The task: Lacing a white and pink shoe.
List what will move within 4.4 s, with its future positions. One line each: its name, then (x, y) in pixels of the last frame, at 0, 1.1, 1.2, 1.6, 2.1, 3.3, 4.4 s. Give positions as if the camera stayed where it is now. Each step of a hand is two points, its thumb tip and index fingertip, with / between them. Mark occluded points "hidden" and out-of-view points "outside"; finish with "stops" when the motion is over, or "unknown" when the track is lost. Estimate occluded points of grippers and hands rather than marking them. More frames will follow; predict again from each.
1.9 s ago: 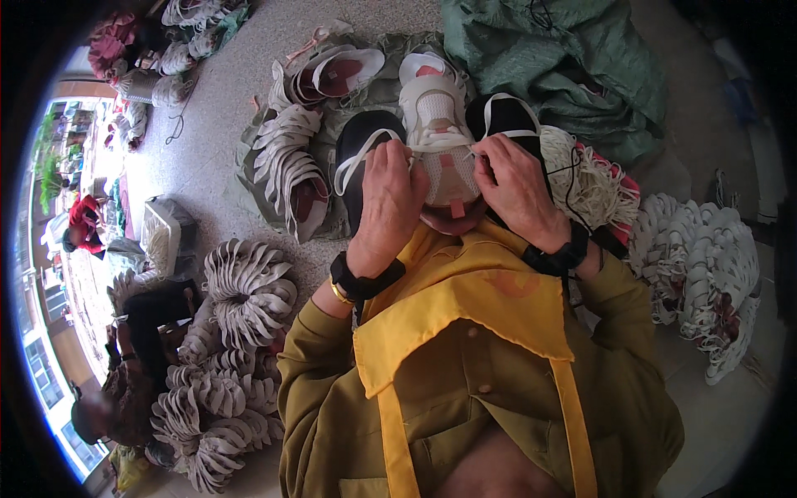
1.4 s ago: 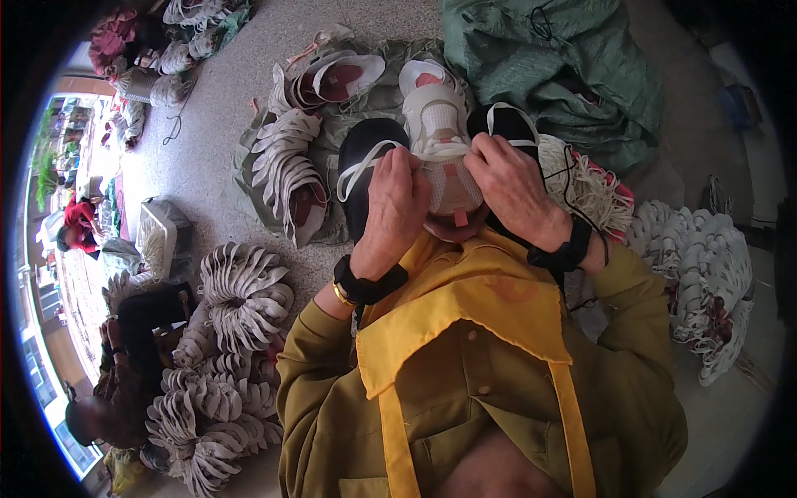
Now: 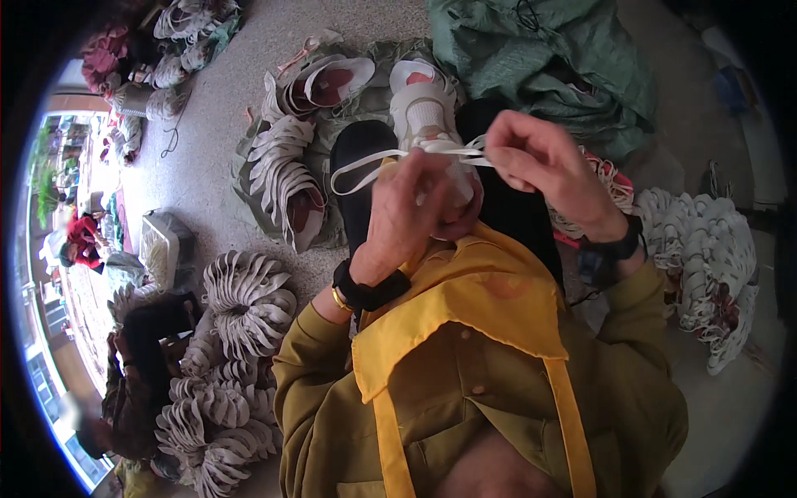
white shoelace: (446, 149) (435, 160) (434, 159) (436, 161) (436, 162) (437, 165) (441, 171)
left hand: (442, 184)/(433, 166) (330, 199)/(316, 190) (376, 188)/(366, 171) (390, 163)/(389, 156) (407, 166)/(401, 172) (418, 181)/(405, 176) (405, 204)/(395, 199)
right hand: (495, 156)/(498, 163) (564, 155)/(558, 152) (525, 159)/(517, 152) (483, 174)/(485, 166) (482, 173)/(489, 172) (457, 144)/(459, 147) (477, 182)/(481, 169)

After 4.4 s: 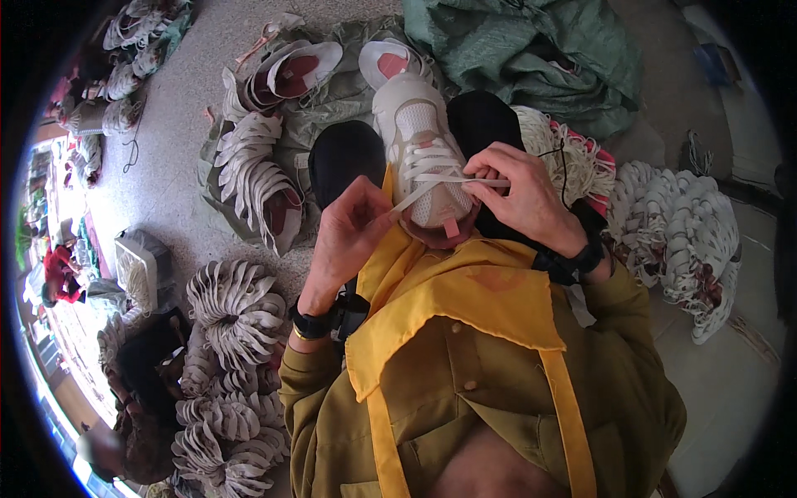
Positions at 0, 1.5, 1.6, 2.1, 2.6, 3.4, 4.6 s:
white shoelace: (433, 176) (431, 171) (431, 171) (432, 177) (446, 177) (428, 163) (424, 156)
left hand: (397, 214)/(386, 209) (376, 218)/(369, 219) (376, 217)/(370, 220) (383, 213)/(377, 215) (403, 198)/(398, 202) (411, 197)/(406, 190) (413, 186)/(410, 176)
right hand: (471, 185)/(475, 171) (490, 114)/(485, 108) (477, 94)/(469, 86) (457, 175)/(471, 174) (543, 133)/(550, 156) (455, 178)/(461, 172) (439, 171)/(443, 165)

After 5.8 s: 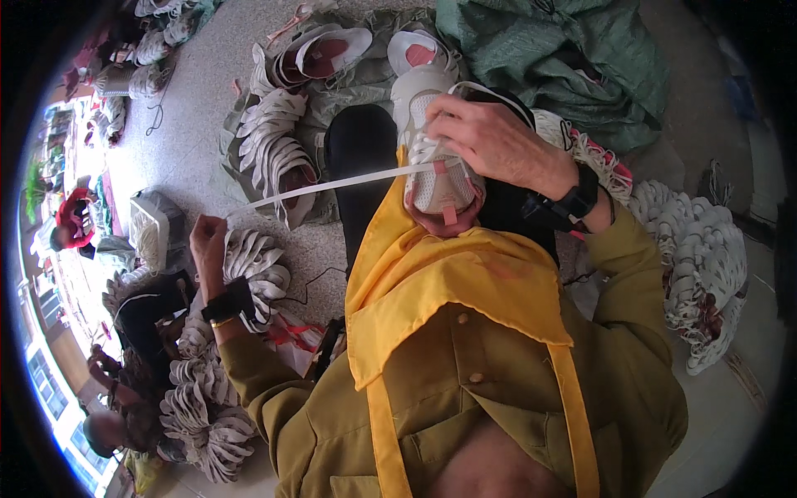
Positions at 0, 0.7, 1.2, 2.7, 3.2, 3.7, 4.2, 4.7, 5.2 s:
white shoelace: (418, 166) (452, 153) (433, 150) (436, 153) stops
left hand: (220, 223)/(218, 223) (442, 154)/(442, 153) (306, 136)/(302, 143) (416, 176)/(409, 174) (414, 174)/(408, 171) (416, 169)/(410, 166) (420, 170)/(418, 165) (423, 164)/(418, 161) (411, 165)/(404, 160)
right hand: (441, 139)/(439, 129) (482, 156)/(480, 148) (523, 150)/(517, 139) (467, 204)/(458, 188) (466, 208)/(462, 189) (466, 207)/(462, 186) (467, 183)/(462, 169) (460, 167)/(458, 156) (482, 151)/(487, 149)

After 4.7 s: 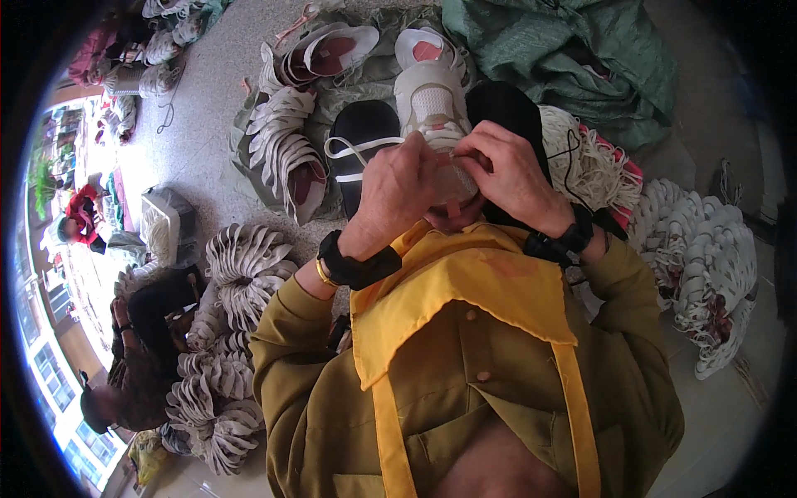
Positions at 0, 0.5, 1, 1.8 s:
left hand: (427, 159)/(422, 155) (414, 160)/(408, 155) (389, 151)/(386, 147) (396, 172)/(388, 168)
right hand: (464, 161)/(462, 150) (486, 145)/(490, 143) (634, 100)/(627, 91) (496, 154)/(491, 141)

